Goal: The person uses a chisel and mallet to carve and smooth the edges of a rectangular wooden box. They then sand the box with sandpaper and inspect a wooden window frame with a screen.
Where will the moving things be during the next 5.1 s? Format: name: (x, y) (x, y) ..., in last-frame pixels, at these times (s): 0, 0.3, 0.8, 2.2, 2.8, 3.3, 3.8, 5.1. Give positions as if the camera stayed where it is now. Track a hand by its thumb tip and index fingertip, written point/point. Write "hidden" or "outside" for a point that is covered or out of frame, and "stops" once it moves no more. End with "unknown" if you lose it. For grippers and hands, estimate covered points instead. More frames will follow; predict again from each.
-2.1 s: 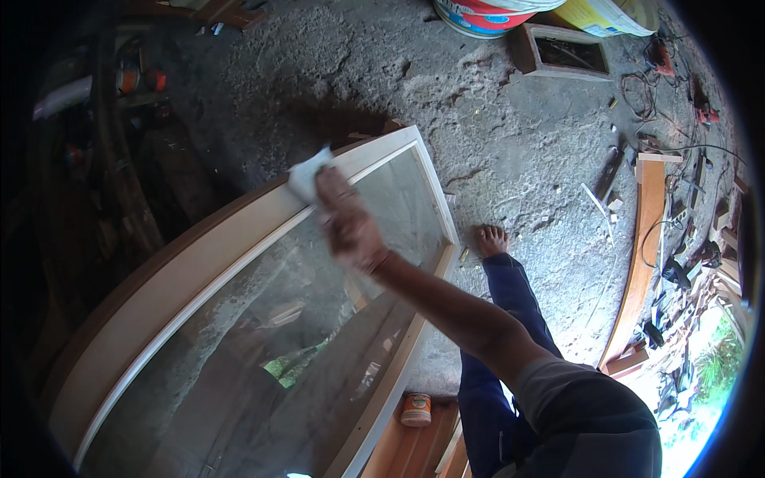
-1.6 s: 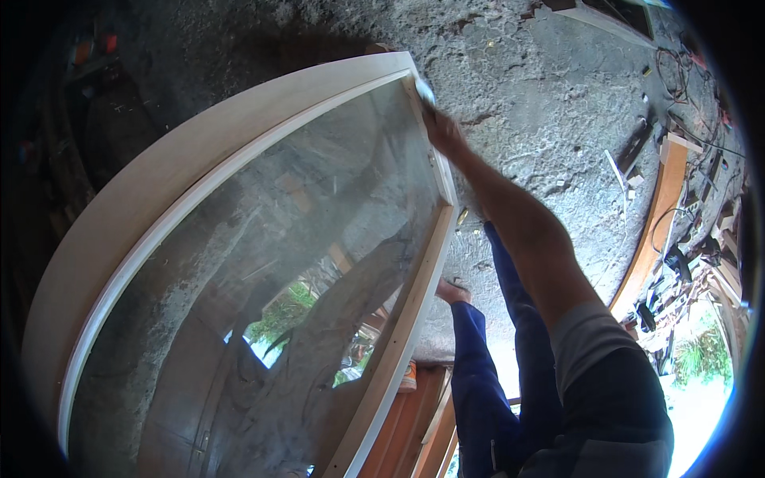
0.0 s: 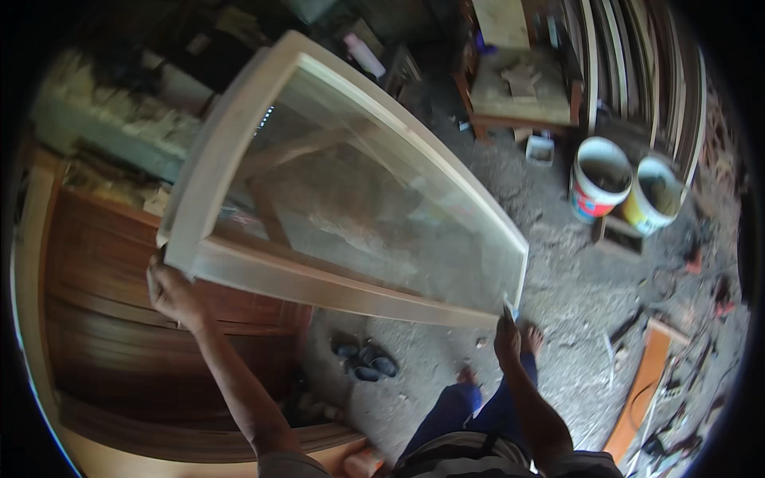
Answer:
small piece of sandpaper: (508, 311) (356, 281) (473, 317) hidden (527, 284) (250, 230) (262, 236) (561, 328)
left hand: (155, 265)/(168, 256) (166, 245)/(185, 235) (175, 237)/(191, 236) (291, 259)/(241, 294) (439, 340)/(421, 336) (277, 288)/(257, 275) (284, 291)/(264, 276) (344, 285)/(316, 282)
right hand: (498, 309)/(502, 291) (363, 316)/(364, 286) (463, 319)/(469, 313) (572, 297)/(572, 292) (531, 285)/(527, 276) (255, 239)/(249, 228) (266, 243)/(258, 238) (551, 320)/(554, 321)

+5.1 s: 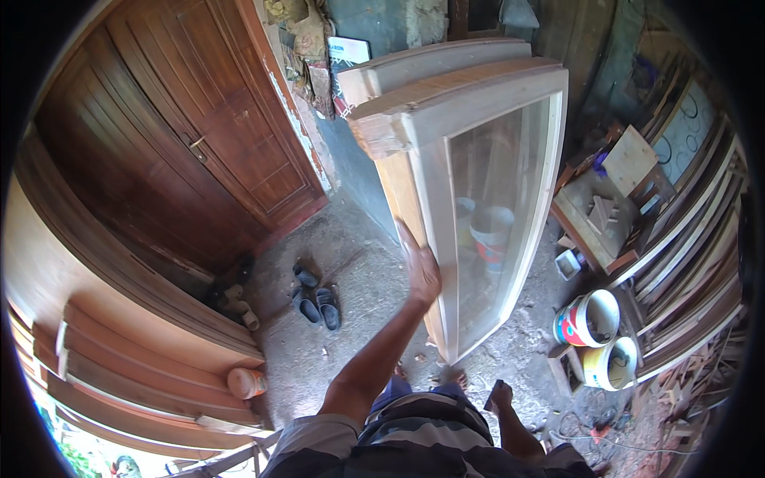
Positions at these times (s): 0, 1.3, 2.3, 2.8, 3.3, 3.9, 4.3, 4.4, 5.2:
small piece of sandpaper: (494, 396) hidden (249, 437) (261, 458) (332, 477) (420, 467) (465, 451) (472, 443) (578, 358)
left hand: (427, 249)/(399, 226) (382, 449)/(381, 451) (286, 472)/(288, 470) (263, 463)/(268, 458) (327, 475)/(331, 475) (426, 461)/(429, 463) (464, 442)/(466, 443) (473, 435)/(475, 435) (571, 400)/(566, 395)
right hand: (492, 384)/(492, 387) (445, 363)/(451, 359) (246, 439)/(246, 439) (262, 465)/(265, 465) outside (414, 476)/(427, 472) (472, 457)/(469, 449) (477, 449)/(474, 442) (551, 439)/(543, 448)

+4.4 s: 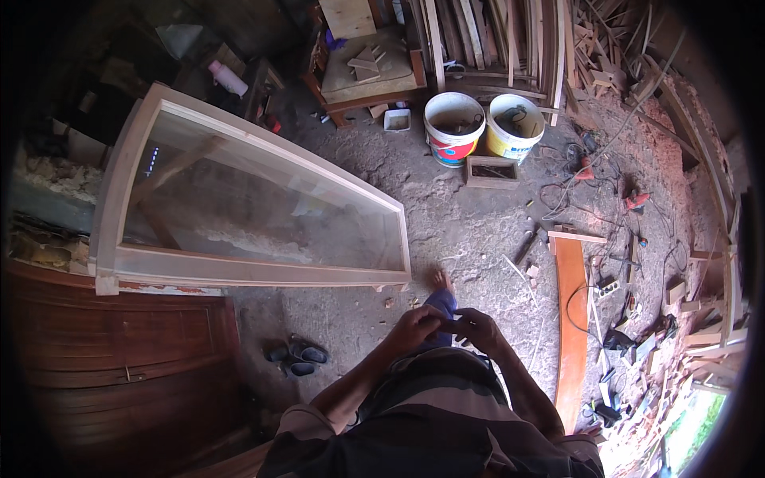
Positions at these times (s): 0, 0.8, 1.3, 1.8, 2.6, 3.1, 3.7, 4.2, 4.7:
small piece of sandpaper: (449, 324) (459, 163) (457, 109) (417, 107) (255, 160) hidden hidden hidden hidden
left hand: (439, 319)/(444, 316) (464, 202)/(459, 203) (430, 149)/(428, 153) (367, 140)/(368, 145) (305, 110)/(308, 116) (295, 99)/(300, 103) (295, 76)/(300, 78) (309, 78)/(318, 82) (382, 88)/(388, 95)
right hand: (457, 324)/(454, 320) (542, 227)/(546, 240) (457, 105)/(465, 121) (404, 104)/(422, 114) (247, 159)/(268, 157) (208, 164)/(211, 176) (257, 82)/(259, 87) (263, 81)/(269, 90) (315, 92)/(321, 102)

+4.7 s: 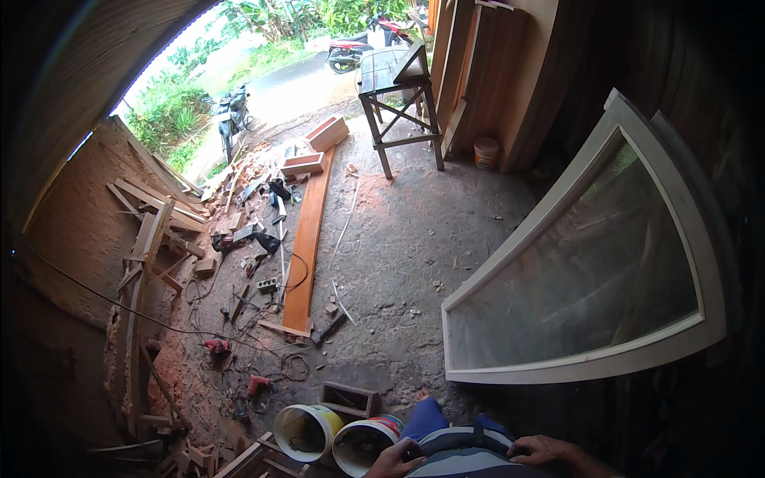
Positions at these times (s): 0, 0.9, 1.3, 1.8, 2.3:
left hand: (424, 457)/(419, 450) (369, 295)/(372, 292) (368, 232)/(371, 235) (384, 180)/(387, 182) (458, 156)/(458, 159)
right hand: (512, 462)/(508, 456) (443, 314)/(441, 315) (431, 268)/(431, 270) (417, 219)/(422, 224) (527, 164)/(528, 170)

